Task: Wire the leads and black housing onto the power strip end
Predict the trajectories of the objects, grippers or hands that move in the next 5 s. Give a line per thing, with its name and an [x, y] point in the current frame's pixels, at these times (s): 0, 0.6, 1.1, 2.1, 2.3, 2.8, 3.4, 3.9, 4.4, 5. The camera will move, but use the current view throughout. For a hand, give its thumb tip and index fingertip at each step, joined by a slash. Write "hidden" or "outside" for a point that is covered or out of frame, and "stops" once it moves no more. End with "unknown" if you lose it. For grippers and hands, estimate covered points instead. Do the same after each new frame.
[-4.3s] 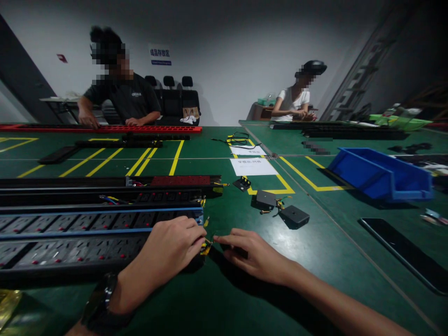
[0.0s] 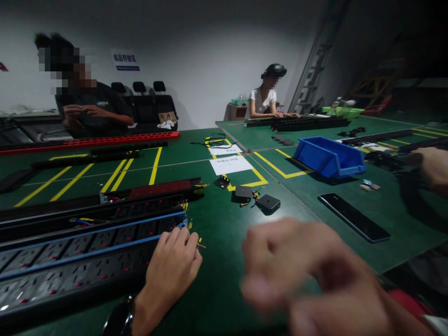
black end plate with terminals: [222, 181] [218, 185] [218, 230] [206, 254] [207, 254] [205, 250] [205, 248] [206, 246] [204, 245] [204, 243]
left hand: [190, 245]/[193, 245] [190, 248]/[194, 248] [195, 252]/[197, 247] [217, 261]/[196, 250] [217, 263]/[196, 251] [198, 252]/[195, 251] [194, 249]/[195, 253] stops
right hand: [239, 247]/[222, 227] [222, 183]/[219, 185] [224, 223]/[226, 224] [223, 256]/[214, 253] [222, 257]/[217, 257] [219, 256]/[207, 256] [219, 255]/[204, 251] [221, 249]/[205, 245] stops

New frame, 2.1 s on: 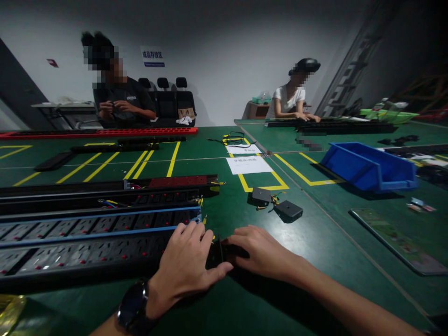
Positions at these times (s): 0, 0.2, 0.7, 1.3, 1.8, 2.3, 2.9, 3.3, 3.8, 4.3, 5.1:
black end plate with terminals: [218, 251] [218, 252] [217, 247] [217, 245] [217, 244] [217, 242] stops
left hand: [229, 261]/[209, 246] [229, 262]/[209, 247] [210, 248]/[207, 247] [207, 245]/[207, 249] [208, 246]/[208, 249] [207, 244]/[208, 247] stops
right hand: [235, 257]/[226, 251] [234, 258]/[229, 257] [232, 256]/[219, 254] [231, 255]/[215, 248] [233, 249]/[217, 242] stops

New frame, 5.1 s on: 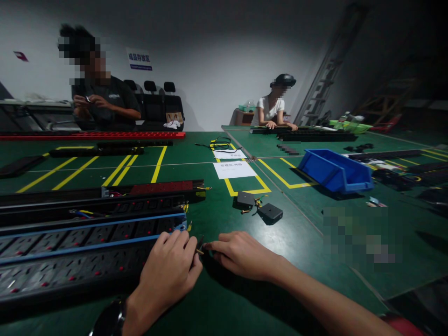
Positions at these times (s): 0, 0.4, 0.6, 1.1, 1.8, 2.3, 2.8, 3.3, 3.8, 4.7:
short yellow lead with brass tip: [245, 212] [245, 212] [245, 212] [245, 212] [245, 212] [245, 212] [245, 212] [245, 212] [245, 212] [230, 238]
left hand: [192, 250]/[193, 254] [192, 250]/[193, 253] [192, 251]/[193, 254] [192, 250]/[193, 254] [193, 251]/[194, 252] [196, 249]/[193, 254] [197, 249]/[193, 253] [197, 249]/[194, 252] [196, 246]/[191, 254] [201, 258]/[199, 274]
right hand: [217, 255]/[205, 249] [217, 255]/[205, 249] [217, 256]/[205, 249] [217, 256]/[205, 250] [218, 255]/[204, 249] [217, 256]/[207, 250] [217, 256]/[207, 250] [217, 256]/[206, 250] [217, 256]/[206, 250] [246, 213]/[243, 213]

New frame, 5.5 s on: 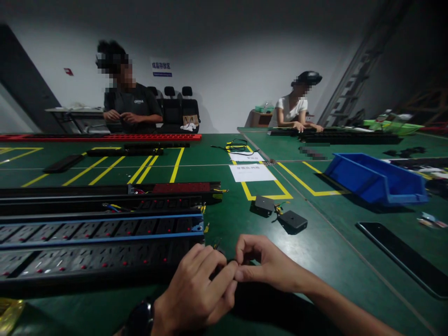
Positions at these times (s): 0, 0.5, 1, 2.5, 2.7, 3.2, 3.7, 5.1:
black square housing: [264, 203] [264, 203] [262, 203] [256, 226] [251, 224] [251, 217] [246, 223] [248, 218]
short yellow lead with brass tip: [237, 270] [239, 282] [241, 298] hidden hidden hidden hidden hidden
left hand: [229, 275]/[236, 271] [229, 278]/[232, 291] [233, 280]/[229, 295] [243, 300]/[233, 307] [243, 301]/[233, 308] [239, 299]/[231, 308] [238, 305]/[229, 310] [238, 308]/[230, 310]
right hand: [233, 286]/[239, 267] [256, 217]/[254, 216] [262, 211]/[262, 196] [265, 222]/[261, 221] [261, 219]/[257, 221] [257, 219]/[251, 216] [257, 217]/[248, 214] [249, 223]/[244, 215]

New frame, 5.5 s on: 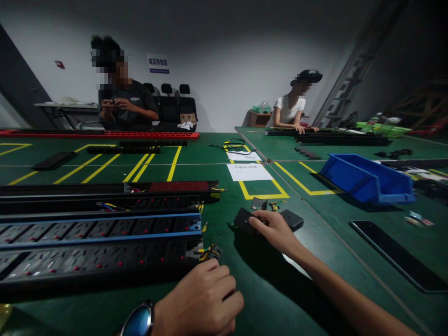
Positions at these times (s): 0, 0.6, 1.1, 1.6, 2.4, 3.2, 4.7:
short yellow lead with brass tip: hidden hidden [229, 270] [214, 245] [200, 220] [205, 222] [218, 215]
left hand: [235, 308]/[229, 310] [236, 309]/[228, 311] [221, 266]/[224, 274] [199, 219]/[199, 223] [198, 216]/[198, 221] [202, 221]/[205, 224] [216, 216]/[220, 218]

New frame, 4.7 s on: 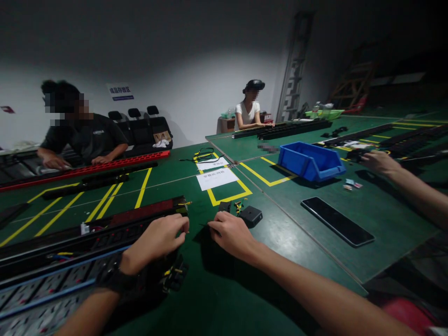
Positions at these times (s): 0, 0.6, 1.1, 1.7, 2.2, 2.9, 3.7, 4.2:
short yellow lead with brass tip: [188, 233] [197, 228] stops
yellow-green wire lead: [238, 207] [238, 207] [238, 207] [239, 200] [212, 228] [185, 235] [169, 239] [169, 244]
left hand: [180, 236]/[184, 237] [190, 233]/[189, 239] [152, 256]/[148, 275] [150, 261]/[149, 278] [184, 256]/[186, 258] [171, 238]/[176, 242] [163, 240]/[166, 241] [165, 242]/[166, 245]
right hand: [213, 230]/[211, 234] [210, 243]/[210, 239] [249, 200]/[242, 197] [239, 194]/[237, 196] [210, 219]/[211, 222] [199, 237]/[197, 239] [199, 243]/[199, 251] [199, 244]/[200, 251]

